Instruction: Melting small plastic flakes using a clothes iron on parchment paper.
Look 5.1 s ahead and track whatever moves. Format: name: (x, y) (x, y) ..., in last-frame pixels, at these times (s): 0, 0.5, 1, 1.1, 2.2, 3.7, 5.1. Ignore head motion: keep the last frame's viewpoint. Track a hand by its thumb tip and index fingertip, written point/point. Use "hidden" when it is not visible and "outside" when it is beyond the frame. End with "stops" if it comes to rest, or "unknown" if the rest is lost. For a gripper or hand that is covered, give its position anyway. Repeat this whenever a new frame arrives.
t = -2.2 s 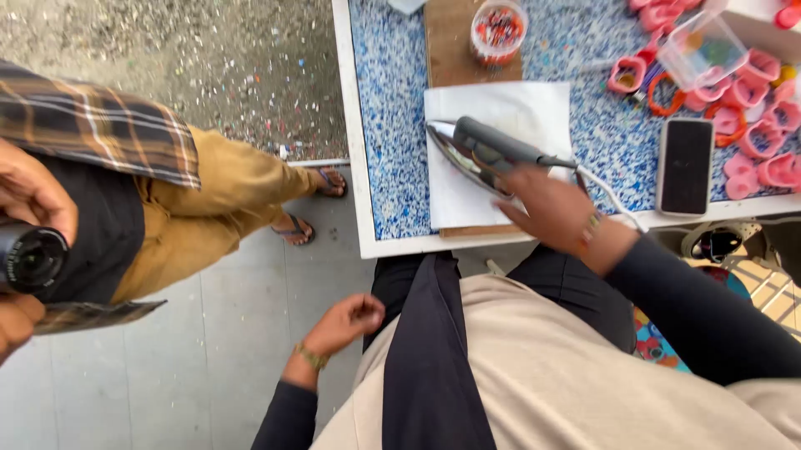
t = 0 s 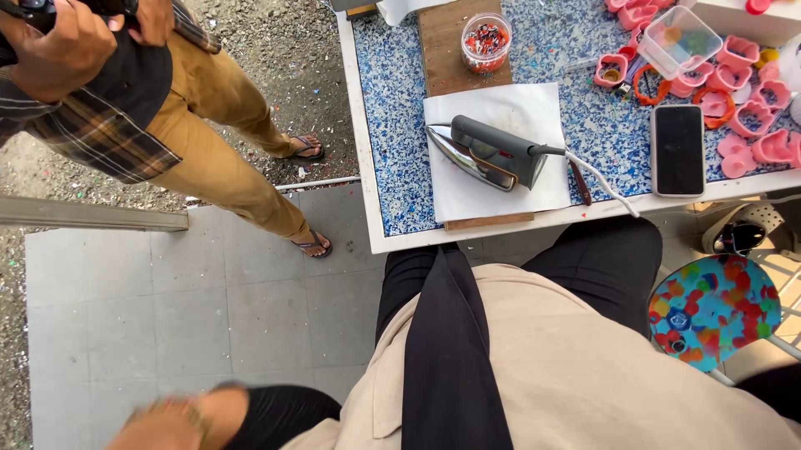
grey clothes iron: (488, 154) (483, 117) (506, 154) (503, 150) (502, 148) (648, 127) (505, 159)
folded white parchment paper with plastic flakes: (497, 153) (497, 153) (481, 119) (483, 117) (476, 114) (486, 118) (490, 114)
left hand: (51, 411)/outside (430, 185)/(422, 185) (434, 191)/(426, 196) (435, 191)/(426, 196) (429, 184)/(420, 189) (436, 173)/(422, 168) (438, 173)/(429, 175)

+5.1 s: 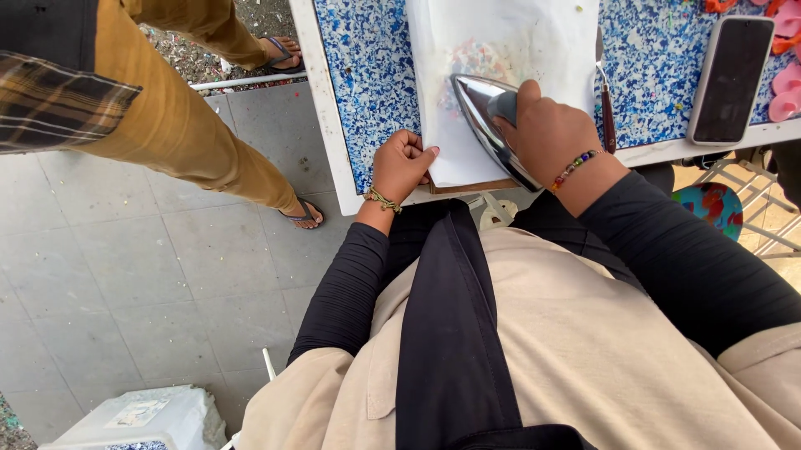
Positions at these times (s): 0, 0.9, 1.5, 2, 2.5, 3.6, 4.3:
grey clothes iron: (503, 125) (496, 122) (486, 111) (497, 103) (489, 121) (472, 116) (448, 85)
folded white parchment paper with plastic flakes: (506, 81) (504, 85) (500, 81) (503, 82) (501, 78) (498, 74) (497, 63)
left hand: (436, 149)/(424, 151) (436, 150)/(424, 152) (434, 149)/(424, 150) (434, 147)/(424, 147) (434, 143)/(424, 143) (430, 138)/(423, 139) (430, 136)/(423, 135)
right hand: (499, 124)/(534, 108) (492, 116)/(524, 101) (479, 104)/(512, 87) (494, 89)/(524, 70) (488, 118)/(518, 97) (471, 117)/(498, 90) (446, 78)/(472, 52)

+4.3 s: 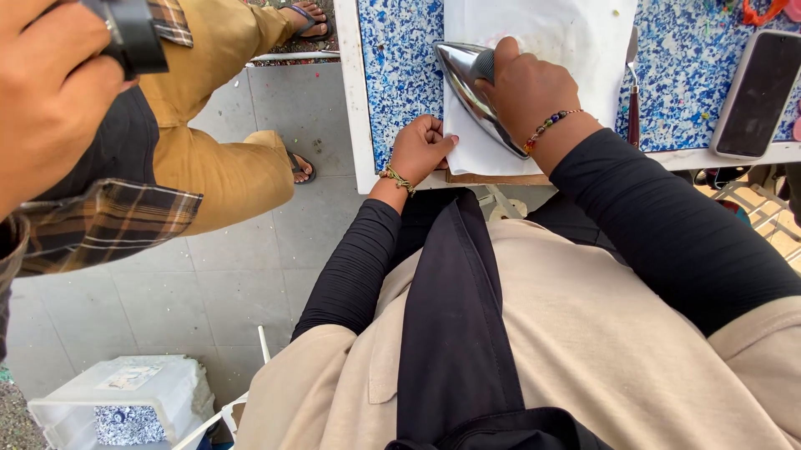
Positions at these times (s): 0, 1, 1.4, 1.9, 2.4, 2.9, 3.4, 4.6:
grey clothes iron: (483, 91) (537, 140) (491, 123) (487, 123) (501, 142) (504, 143) (528, 160) (525, 140)
folded white parchment paper with plastic flakes: (536, 72) (555, 113) (555, 121) (553, 124) (557, 130) (552, 125) (555, 122) (555, 130)
left hand: (456, 139)/(448, 136) (463, 154)/(446, 152) (464, 193)/(454, 191) (464, 199)/(455, 195) (464, 202)/(456, 185) (463, 198)/(457, 188) (462, 196)/(456, 185) (458, 202)/(462, 141)
right hand: (483, 83)/(514, 60) (537, 127)/(577, 116) (485, 106)/(522, 90) (483, 113)/(519, 97) (500, 140)/(537, 124) (503, 131)/(537, 112) (530, 165)/(564, 142) (528, 131)/(567, 117)

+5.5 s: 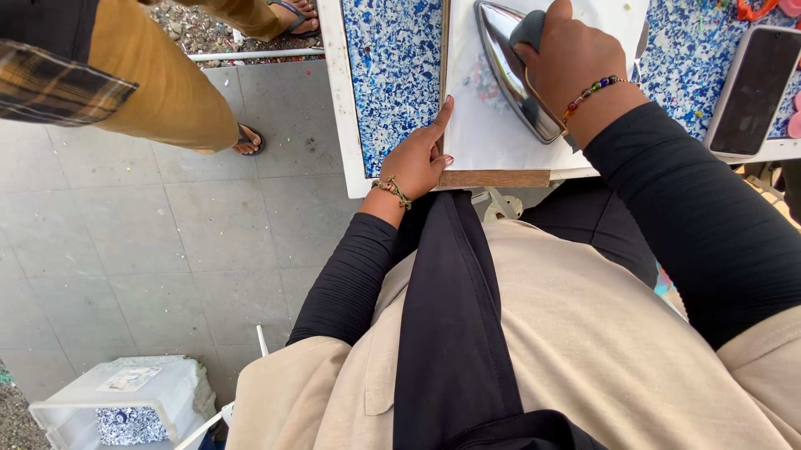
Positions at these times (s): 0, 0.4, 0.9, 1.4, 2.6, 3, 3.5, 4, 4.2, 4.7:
grey clothes iron: (523, 66) (543, 117) (537, 125) (518, 69) (519, 108) (524, 103) (537, 96) (516, 100) (500, 95) (481, 83)
right hand: (524, 51)/(565, 21) (548, 123)/(577, 98) (540, 130)/(572, 111) (520, 55)/(556, 33) (521, 98)/(557, 84) (524, 92)/(563, 80) (545, 81)/(586, 62) (521, 95)/(556, 80) (501, 89)/(538, 71) (481, 75)/(518, 45)

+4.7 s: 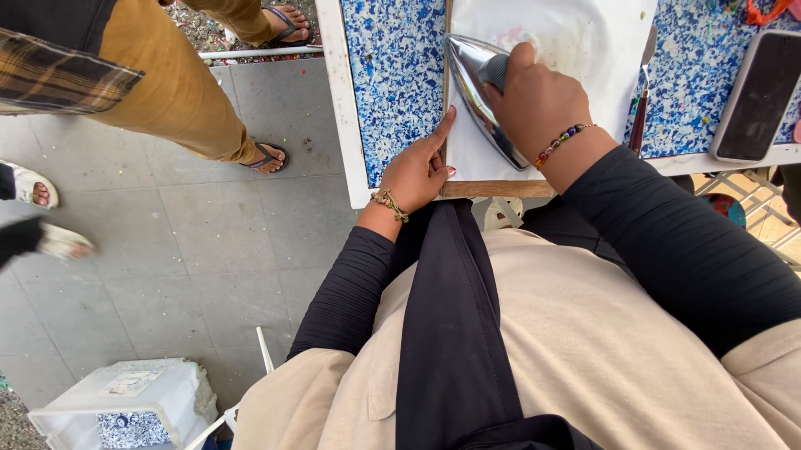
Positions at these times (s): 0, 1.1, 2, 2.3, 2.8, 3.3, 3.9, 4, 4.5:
grey clothes iron: (489, 94) (554, 95) (580, 72) (584, 149) (594, 22) outside outside outside outside
folded white parchment paper with plastic flakes: (547, 82) (552, 88) (547, 89) (544, 88) (542, 85) (531, 89) stops
right hand: (490, 85)/(528, 56) (516, 40)/(543, 22) (511, 33)/(546, 12) (512, 101)/(545, 85) (523, 26)/(554, 5) unknown

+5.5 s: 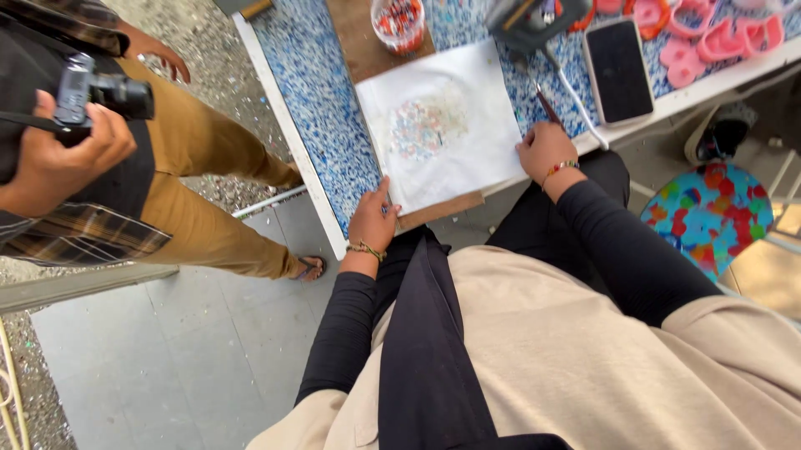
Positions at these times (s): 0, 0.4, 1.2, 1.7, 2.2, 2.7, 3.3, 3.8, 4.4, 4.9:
folded white parchment paper with plastic flakes: (439, 126) (436, 118) (440, 137) (428, 138) (432, 132) (435, 131) (409, 124) (417, 130) (467, 143) (439, 157)
palette knife with dark wooden handle: (539, 95) (539, 95) (539, 95) (539, 95) (534, 115) (508, 129) (525, 131) (562, 136) (637, 133) (562, 122)
left hand: (399, 208)/(387, 178) (396, 205)/(387, 180) (460, 213)/(449, 202) (451, 160)/(448, 152) (422, 159)/(415, 154) (407, 159)/(403, 158) (281, 132)/(293, 136) (277, 168)/(286, 165) (333, 209)/(328, 203) (365, 229)/(357, 199)
right hand: (517, 147)/(529, 147) (510, 137)/(523, 129) (514, 154)/(517, 152) (527, 155)/(529, 148) (549, 147)/(555, 132) (496, 156)/(500, 156) (517, 156)/(520, 164) (554, 162)/(563, 172) (617, 162)/(621, 165) (533, 141)/(542, 138)

